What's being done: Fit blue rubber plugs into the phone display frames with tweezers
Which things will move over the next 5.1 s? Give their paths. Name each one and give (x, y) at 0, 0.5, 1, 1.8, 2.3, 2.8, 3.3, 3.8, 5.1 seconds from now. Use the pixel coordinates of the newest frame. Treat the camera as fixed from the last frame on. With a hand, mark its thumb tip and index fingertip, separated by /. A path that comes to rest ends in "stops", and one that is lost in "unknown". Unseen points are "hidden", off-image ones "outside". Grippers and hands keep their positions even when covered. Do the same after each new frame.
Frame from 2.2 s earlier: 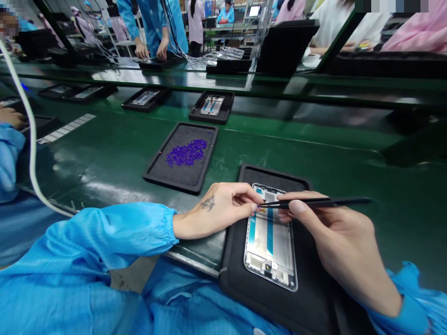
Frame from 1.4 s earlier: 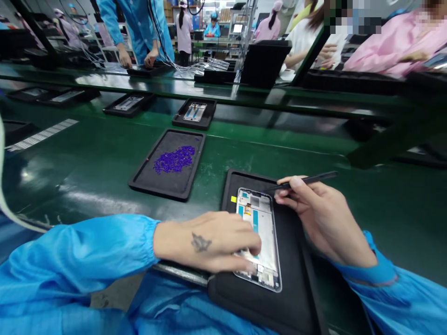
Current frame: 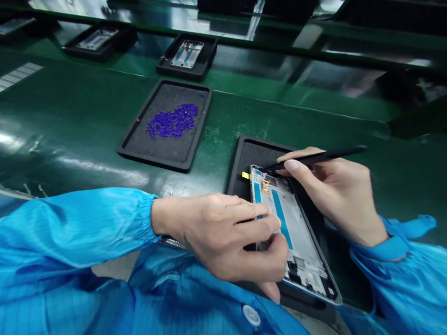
black tweezers: (313, 159) (317, 157) (317, 157) (316, 173) (317, 167) (317, 163) (317, 165) (333, 159) (381, 310)
silver phone display frame: (290, 231) (288, 230) (288, 227) (288, 227) (289, 226) (288, 227) (289, 226) (285, 225) (301, 118)
black foam tray: (283, 228) (283, 228) (283, 228) (283, 228) (283, 228) (283, 228) (283, 228) (283, 228) (291, 122)
left hand: (272, 324)/(273, 240) (279, 322)/(274, 240) (278, 323)/(273, 242) (279, 324)/(274, 242) (285, 313)/(273, 235) (280, 312)/(274, 238) (288, 315)/(273, 237) (281, 304)/(273, 241) (252, 148)/(246, 141)
right hand: (286, 159)/(279, 169) (288, 158)/(280, 161) (291, 157)/(282, 160) (284, 171)/(277, 164) (288, 166)/(280, 162) (287, 163)/(280, 161) (288, 165)/(280, 162) (300, 158)/(290, 159) (370, 291)/(340, 272)

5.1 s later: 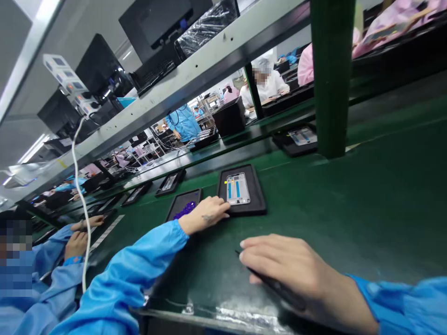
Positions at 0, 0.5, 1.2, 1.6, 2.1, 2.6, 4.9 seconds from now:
black tweezers: (271, 282) (258, 291) (261, 282) (262, 278) (288, 179) (287, 180) hidden
silver phone display frame: (237, 189) (230, 165) (221, 167) stops
black foam tray: (241, 191) (232, 166) (221, 169) stops
silver phone display frame: (302, 137) (302, 137) (287, 144) (273, 149) (272, 151) (268, 146) (239, 261)
black foam tray: (299, 140) (299, 140) (289, 147) (274, 153) (272, 153) (269, 151) (241, 267)
left hand: (229, 215)/(225, 212) (228, 178)/(227, 173) (279, 159)/(277, 154) (261, 164)/(258, 159) (258, 158)/(253, 158) (255, 147)/(253, 150) (172, 222)/(174, 223)
right hand: (256, 269)/(242, 265) (253, 294)/(247, 288) (252, 297)/(248, 290) (249, 280)/(240, 274) (277, 175)/(278, 180) (273, 177)/(275, 182) unknown

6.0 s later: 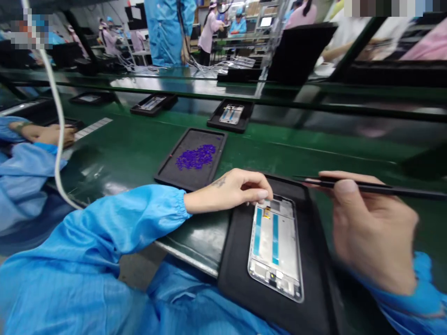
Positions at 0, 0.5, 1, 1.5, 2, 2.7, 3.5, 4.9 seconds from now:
black tweezers: (370, 188) (331, 213) (323, 210) (317, 206) (316, 205) (333, 189) (309, 191) (306, 198)
silver phone display frame: (275, 246) (275, 246) (275, 246) (275, 246) (275, 246) (275, 246) (285, 252) (286, 252)
small blue rubber plug: (269, 198) (268, 209) (265, 210) (265, 210) (265, 210) (281, 194) (268, 199) (267, 197)
left hand: (271, 194)/(266, 199) (274, 208)/(272, 205) (264, 210)/(272, 209) (263, 211)/(272, 208) (266, 211)/(273, 208) (274, 266)/(280, 257) (286, 297)/(286, 279) (285, 291)/(286, 280)
right hand: (338, 183)/(321, 177) (304, 205)/(291, 204) (297, 205)/(287, 205) (297, 200)/(287, 203) (298, 199)/(288, 201) (309, 184)/(302, 188) (289, 190)/(285, 195) (287, 194)/(280, 194)

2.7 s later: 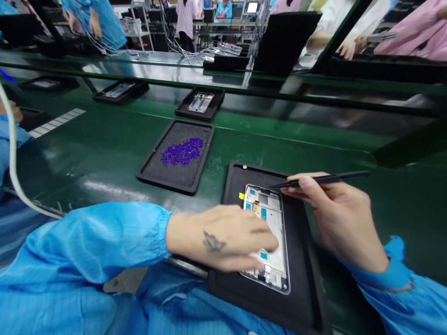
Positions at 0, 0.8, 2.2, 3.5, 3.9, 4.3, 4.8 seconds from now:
black tweezers: (318, 180) (296, 182) (293, 189) (325, 176) (358, 188) (350, 266) (323, 289)
silver phone display frame: (267, 238) (274, 245) (273, 245) (266, 234) (261, 219) (260, 153) (278, 116)
black foam tray: (269, 248) (269, 248) (269, 248) (270, 236) (269, 227) (263, 158) (280, 120)
small blue rubber plug: (269, 186) (256, 191) (256, 189) hidden hidden hidden hidden
left hand: (263, 259)/(269, 249) (275, 292)/(274, 272) (273, 286)/(275, 272) (248, 330)/(241, 278) (242, 275)/(231, 255) (246, 179)/(247, 173) (268, 138)/(272, 128)
right hand: (296, 176)/(289, 179) (277, 181)/(272, 186) (275, 186)/(267, 186) (298, 173)/(290, 170) (325, 184)/(311, 177) (313, 249)/(308, 238) (303, 280)/(289, 262)

